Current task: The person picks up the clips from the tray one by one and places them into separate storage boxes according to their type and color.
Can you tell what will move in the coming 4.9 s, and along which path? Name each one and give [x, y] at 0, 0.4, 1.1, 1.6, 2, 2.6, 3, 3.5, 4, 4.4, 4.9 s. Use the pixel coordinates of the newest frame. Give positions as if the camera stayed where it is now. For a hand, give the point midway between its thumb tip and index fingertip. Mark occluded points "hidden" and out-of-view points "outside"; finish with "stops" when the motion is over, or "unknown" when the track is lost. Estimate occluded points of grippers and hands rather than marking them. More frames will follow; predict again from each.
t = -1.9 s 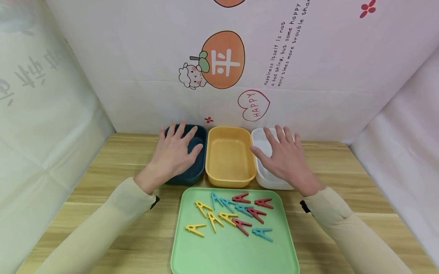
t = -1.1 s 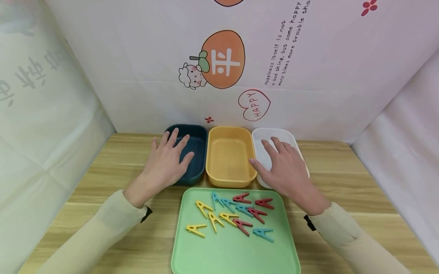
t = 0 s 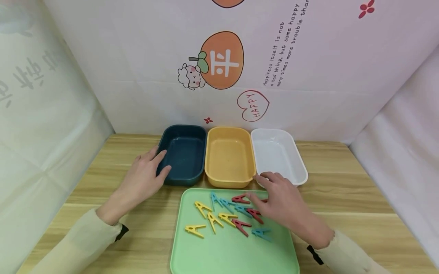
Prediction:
left hand: [171, 159] [165, 164] [162, 169] stops
right hand: [255, 186] [255, 197] [259, 212] [265, 219] [269, 226] [273, 232] [271, 234] [274, 236] [274, 235] [276, 233] [278, 232]

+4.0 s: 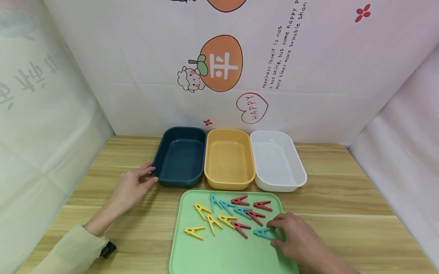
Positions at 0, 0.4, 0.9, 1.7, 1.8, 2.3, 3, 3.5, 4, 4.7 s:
light blue clothespin: [263, 233] [264, 233] [267, 232] [267, 227] [267, 224] [263, 210] [258, 187] [248, 172] [234, 160] [206, 151]
right hand: [273, 236] [275, 235] [277, 233] [278, 229] [278, 226] [274, 213] [269, 190] [259, 174] [244, 163] [216, 152]

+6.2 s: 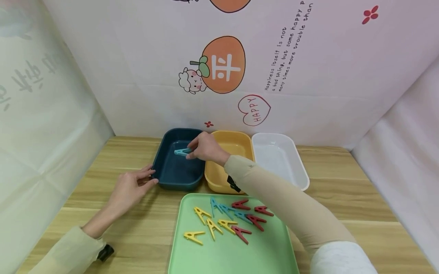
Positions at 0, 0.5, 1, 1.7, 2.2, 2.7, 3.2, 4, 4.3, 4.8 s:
light blue clothespin: [182, 152] [180, 154] [183, 163] stops
right hand: [191, 153] [188, 153] [189, 153] [209, 174] [237, 194] [250, 208] [255, 220] [263, 226] stops

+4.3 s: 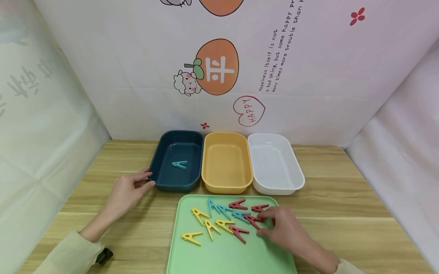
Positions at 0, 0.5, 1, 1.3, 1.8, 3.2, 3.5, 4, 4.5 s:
red clothespin: [253, 221] [253, 220] [256, 221] [256, 220] [258, 220] [259, 220] [260, 220] [262, 214] [262, 210]
right hand: [260, 226] [261, 226] [263, 227] [265, 227] [266, 227] [268, 221] [269, 222] [272, 218] [276, 209]

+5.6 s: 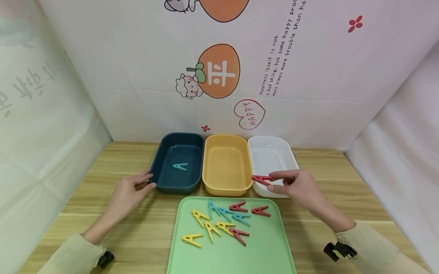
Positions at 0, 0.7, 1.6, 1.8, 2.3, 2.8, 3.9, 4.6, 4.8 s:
red clothespin: [261, 180] [249, 159] [229, 152] [226, 151] [221, 155] [219, 161] [219, 164] stops
right hand: [272, 182] [259, 162] [239, 153] [235, 152] [229, 155] [227, 157] [252, 191] [261, 216] [261, 218]

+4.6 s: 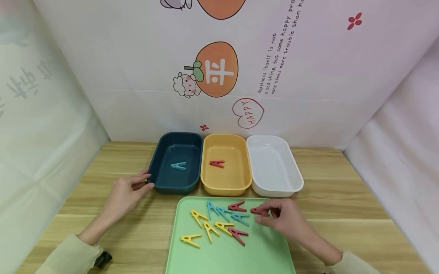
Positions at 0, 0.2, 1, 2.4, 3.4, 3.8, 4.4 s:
light blue clothespin: [239, 218] [239, 218] [239, 218] [241, 220] [244, 222] [247, 223] [250, 223]
right hand: [259, 216] [259, 218] [255, 224] [251, 224] [254, 226] [256, 226] [260, 224]

